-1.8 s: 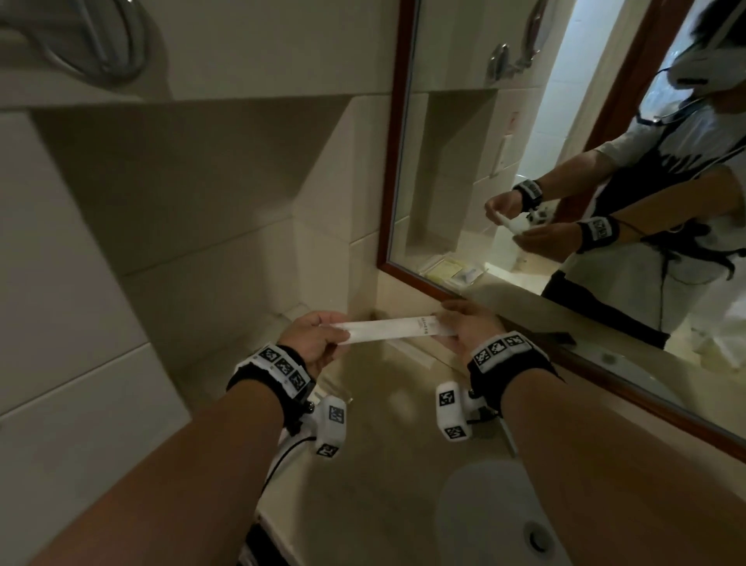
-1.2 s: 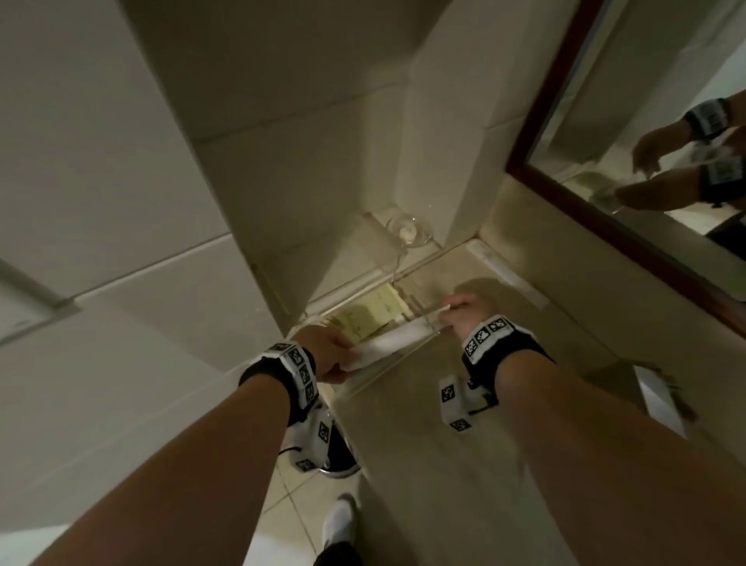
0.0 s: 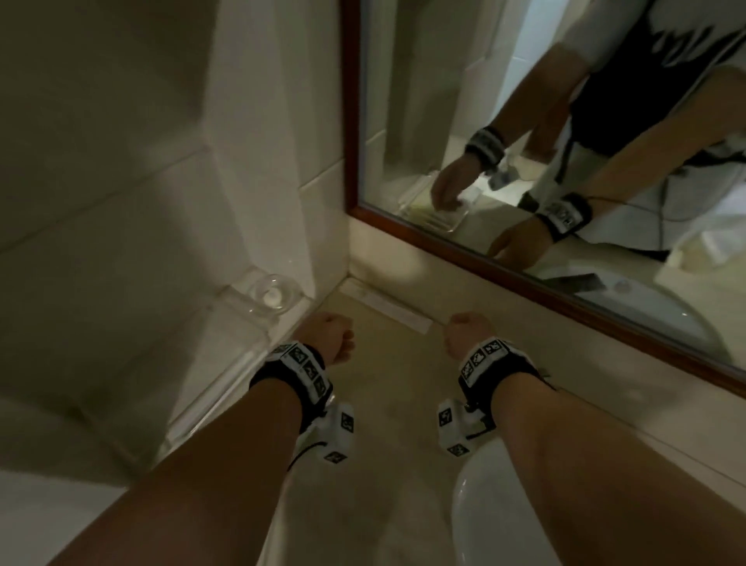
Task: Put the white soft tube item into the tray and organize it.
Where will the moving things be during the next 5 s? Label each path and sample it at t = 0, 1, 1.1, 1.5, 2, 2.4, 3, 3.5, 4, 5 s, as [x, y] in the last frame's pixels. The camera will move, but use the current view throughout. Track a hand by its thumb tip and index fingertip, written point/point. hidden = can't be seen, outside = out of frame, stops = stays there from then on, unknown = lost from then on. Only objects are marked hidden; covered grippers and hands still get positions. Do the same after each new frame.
white tube-like packet: [387, 306] [382, 308] [386, 309] [387, 311] [385, 317] [396, 320] [283, 365] [210, 431] [214, 445] [220, 461]
left hand: [351, 321]/[351, 328] [401, 323]/[404, 337] [404, 333]/[402, 342] [382, 337]/[383, 343] [393, 335]/[401, 341] [402, 341]/[403, 340] [273, 395]/[280, 391] [204, 467]/[188, 461] [208, 470]/[201, 473] [211, 483]/[191, 514]
right hand: [442, 331]/[445, 328] [403, 334]/[403, 344] [399, 343]/[404, 357] [417, 346]/[411, 335] [406, 338]/[403, 337] [396, 353]/[401, 353] [273, 373]/[278, 370] [243, 376]/[256, 380] [290, 353]/[290, 362] [310, 368]/[302, 367]

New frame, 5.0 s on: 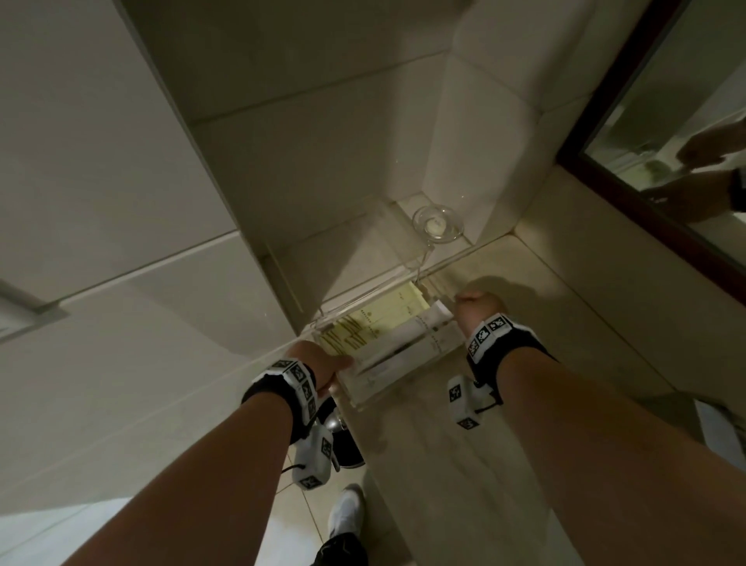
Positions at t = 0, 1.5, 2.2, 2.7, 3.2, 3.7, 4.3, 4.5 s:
white tube-like packet: [397, 338] [396, 341] [396, 341] [396, 341] [396, 341] [396, 341] [390, 309] [388, 307]
clear acrylic tray with yellow packets: [387, 337] [389, 339] [387, 339] [392, 337] [386, 327] [383, 321] [379, 314] [379, 313]
left hand: [352, 358]/[334, 373] [345, 379]/[343, 383] [345, 384]/[345, 373] [347, 381]/[345, 371] [343, 370]/[345, 361] [336, 360]/[336, 354] [338, 349]/[339, 348] [348, 332]/[348, 346]
right hand: [461, 302]/[451, 299] [442, 346]/[441, 349] [431, 337]/[437, 351] [436, 337]/[441, 354] [431, 321]/[434, 340] [428, 313]/[431, 331] [428, 287]/[432, 317] [425, 287]/[430, 315]

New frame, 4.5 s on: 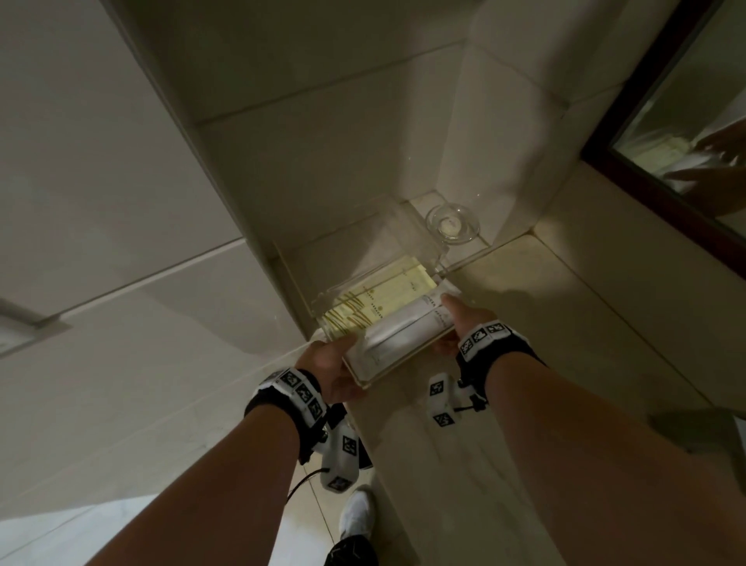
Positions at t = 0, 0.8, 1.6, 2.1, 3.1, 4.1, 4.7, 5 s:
white tube-like packet: [402, 320] [399, 318] [402, 328] [386, 325] [397, 322] [402, 321] [405, 327] [411, 324]
left hand: [359, 337]/[359, 352] [370, 337]/[364, 352] [393, 378]/[399, 332] [406, 361]/[375, 316] [400, 342]/[380, 303] [394, 356]/[385, 311] [408, 388]/[398, 331] [413, 392]/[403, 333]
right hand: [440, 291]/[444, 320] [450, 290]/[478, 303] [413, 350]/[409, 316] [395, 324]/[386, 296] [416, 288]/[421, 278] [429, 310]/[420, 287] [409, 349]/[412, 308] [431, 347]/[435, 314]

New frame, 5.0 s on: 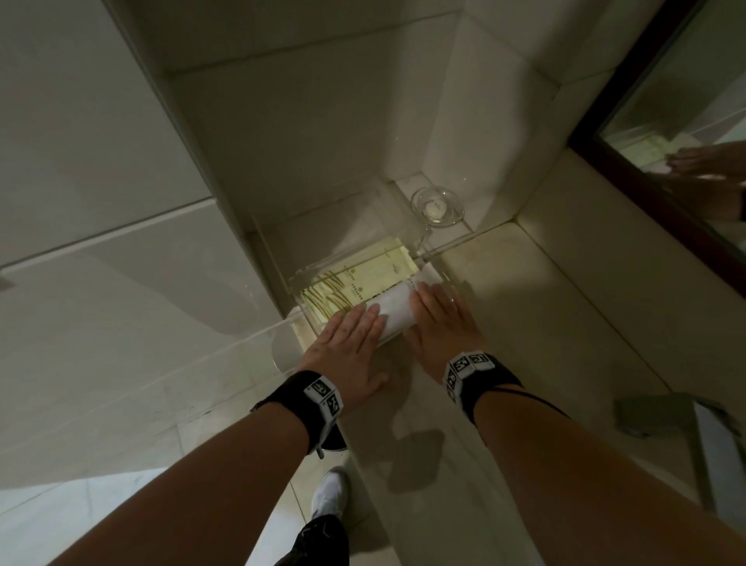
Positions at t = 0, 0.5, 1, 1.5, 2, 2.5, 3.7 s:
white strip-shaped packet: hidden hidden [387, 327] [387, 327] [387, 327] [377, 301] [349, 262]
white tube-like packet: [390, 303] [389, 298] [380, 301] [375, 308] [378, 302] [367, 281] [340, 245]
clear acrylic tray with yellow packets: [373, 294] [373, 294] [373, 294] [373, 294] [372, 298] [363, 279] [337, 246]
left hand: [389, 373]/[382, 314] [391, 355]/[382, 311] [374, 357]/[361, 308] [379, 368]/[371, 316] [335, 319]/[322, 353] [332, 316]/[337, 327] [322, 285]/[328, 287]
right hand: [410, 328]/[415, 296] [424, 292]/[432, 269] [414, 310]/[406, 278] [398, 319]/[386, 287] [420, 295]/[418, 323] [416, 274]/[402, 295] [396, 255]/[386, 262]

